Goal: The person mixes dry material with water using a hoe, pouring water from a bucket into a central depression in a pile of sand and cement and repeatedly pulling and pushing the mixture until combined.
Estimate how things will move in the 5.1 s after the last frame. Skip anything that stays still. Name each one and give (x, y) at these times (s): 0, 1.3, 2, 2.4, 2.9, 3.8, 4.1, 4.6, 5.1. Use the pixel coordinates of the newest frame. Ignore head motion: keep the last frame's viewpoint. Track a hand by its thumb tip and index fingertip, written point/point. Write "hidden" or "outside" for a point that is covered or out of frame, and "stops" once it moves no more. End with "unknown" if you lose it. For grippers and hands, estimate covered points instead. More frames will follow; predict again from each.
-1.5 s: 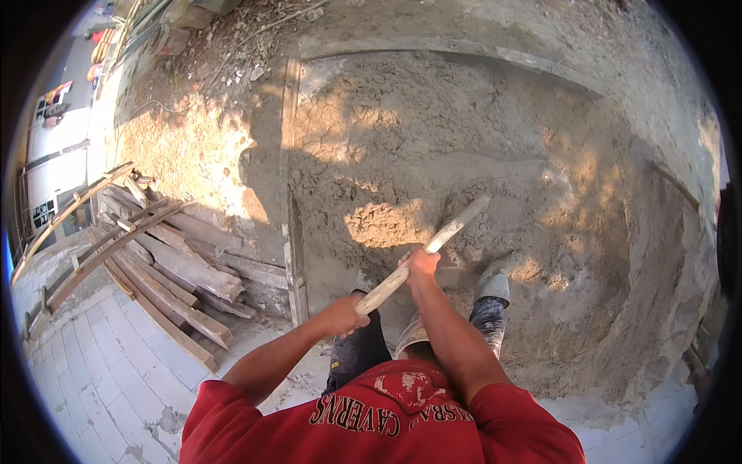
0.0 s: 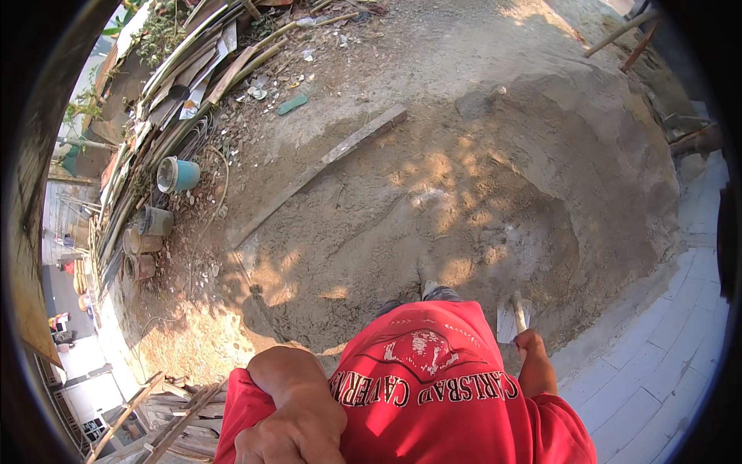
hoe with a pale wooden handle: (521, 319) (546, 227) (538, 216) (479, 251) (426, 253) (555, 210) (563, 171) (563, 187) (544, 235)
left hand: outside (362, 241)/(358, 243) (417, 111)/(411, 118) (368, 105)/(369, 107) (495, 76)/(492, 81) (561, 196)/(550, 203) (565, 185)/(560, 185) (557, 193)/(555, 194) (550, 250)/(545, 247)
right hand: (515, 342)/(518, 346) (540, 248)/(543, 253) (530, 227)/(529, 231) (463, 251)/(461, 257) (414, 244)/(410, 251) (537, 229)/(540, 235) (532, 214)/(532, 220) (551, 209)/(548, 211) (530, 280)/(528, 280)

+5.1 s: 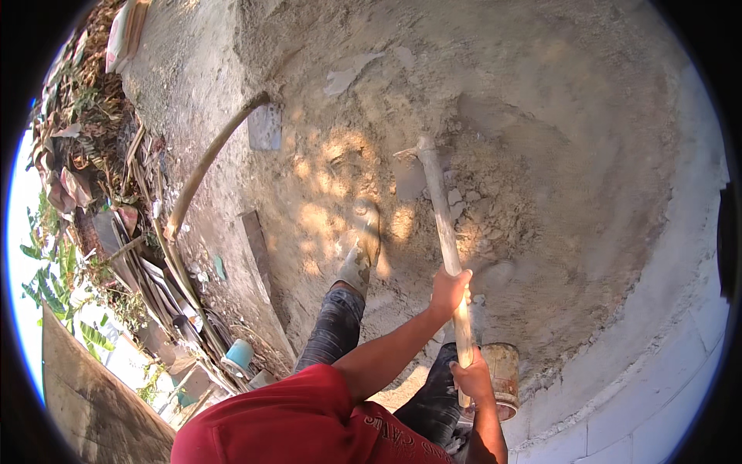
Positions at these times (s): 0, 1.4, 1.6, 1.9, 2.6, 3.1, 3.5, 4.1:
hoe with a pale wooden handle: (449, 249) (336, 178) (327, 181) (448, 270) (485, 346) (539, 360) (534, 281) (576, 292)
left hand: (470, 272)/(462, 270) (357, 174)/(353, 180) (350, 177)/(350, 182) (467, 279)/(465, 282) (385, 419)/(388, 398) (512, 379)/(509, 370) (464, 292)/(464, 281) (483, 285)/(485, 273)
right hand: (454, 361)/(461, 348) (363, 259)/(367, 251) (351, 253)/(358, 249) (460, 365)/(468, 354) (446, 368)/(443, 366) (552, 346)/(548, 346) (525, 259)/(520, 263) (573, 282)/(568, 282)

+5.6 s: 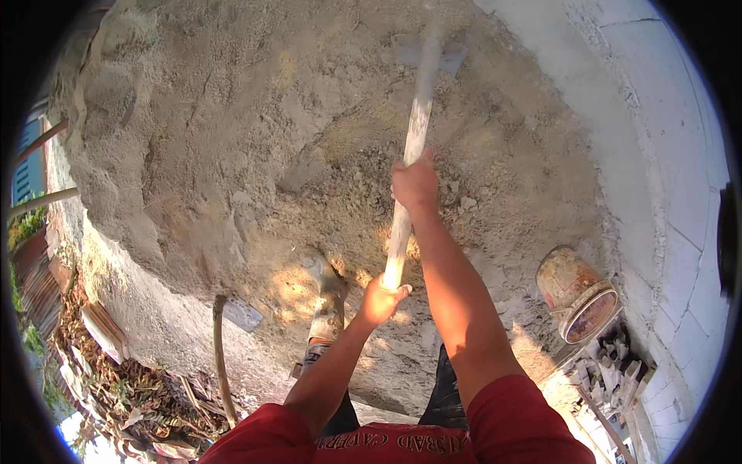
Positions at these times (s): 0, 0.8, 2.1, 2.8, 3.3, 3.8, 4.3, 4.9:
hoe with a pale wooden handle: (414, 148) (473, 154) (487, 235) (509, 279) (492, 263) (383, 349) (522, 278) (402, 344)
left hand: (409, 287)/(402, 283) (421, 243)/(412, 228) (401, 303)/(397, 294) (405, 331)/(403, 324) (408, 317)/(406, 305) (288, 425)/(286, 419) (466, 300)/(465, 291) (319, 411)/(317, 408)
right hand: (402, 163)/(420, 153) (470, 138)/(471, 142) (470, 229)/(467, 235) (490, 279)/(487, 283) (471, 256)/(466, 262) (360, 360)/(366, 358) (522, 260)/(519, 263) (379, 348)/(384, 347)

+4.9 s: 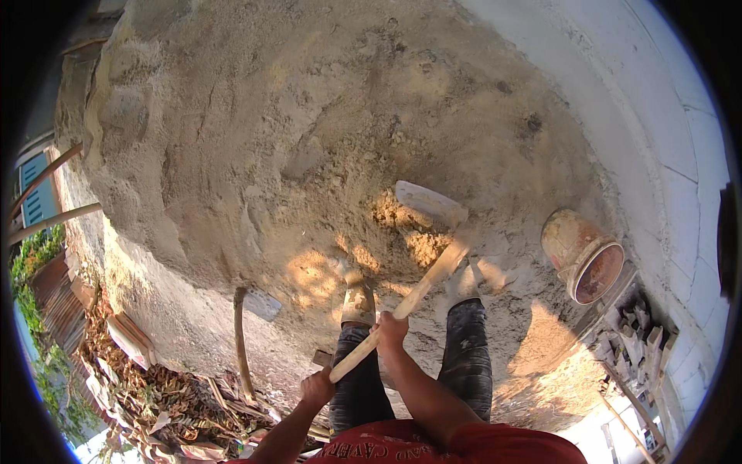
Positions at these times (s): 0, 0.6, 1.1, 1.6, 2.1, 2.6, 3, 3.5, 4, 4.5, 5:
hoe with a pale wooden handle: (406, 306) (424, 280) (376, 130) (334, 126) (454, 243) (287, 128) (415, 213) (309, 155) (348, 229) (333, 213) (355, 210)
left hand: (330, 379)/(329, 376) (355, 360)/(353, 353) (408, 274)/(396, 271) (406, 219)/(399, 218) (507, 366)/(497, 360) (364, 180)/(360, 179) (487, 324)/(479, 318) (407, 233)/(400, 234) (446, 303)/(447, 299) (426, 295)/(417, 295) (437, 285)/(430, 283)
right hand: (384, 311)/(389, 311) (410, 279)/(416, 278) (362, 151)/(375, 142) (333, 130)/(343, 115) (449, 273)/(454, 258) (279, 127)/(286, 112) (419, 233)/(426, 219) (310, 172)/(317, 160) (361, 240)/(363, 217) (338, 235)/(341, 229) (362, 224)/(370, 215)

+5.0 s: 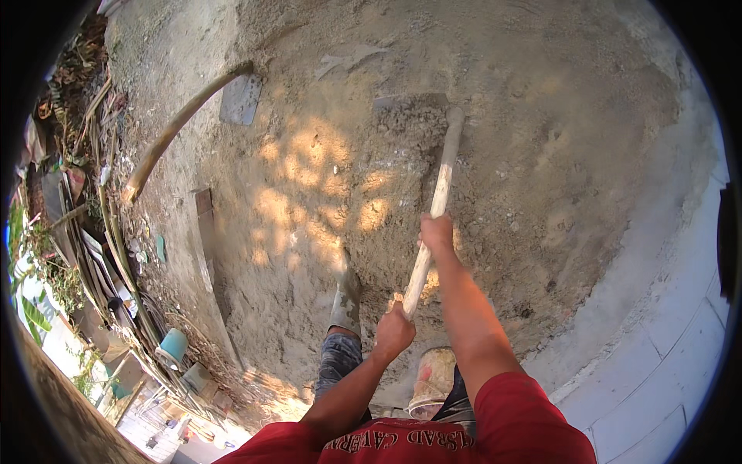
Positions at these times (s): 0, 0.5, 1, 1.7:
hoe with a pale wooden handle: (438, 203) (455, 282) (488, 221) (575, 221)
left hand: (406, 321)/(400, 312) (368, 397)/(360, 389) (439, 323)/(433, 313) (514, 272)/(512, 270)
right hand: (424, 214)/(432, 216) (422, 306)/(434, 302) (475, 223)/(474, 230) (567, 212)/(564, 215)

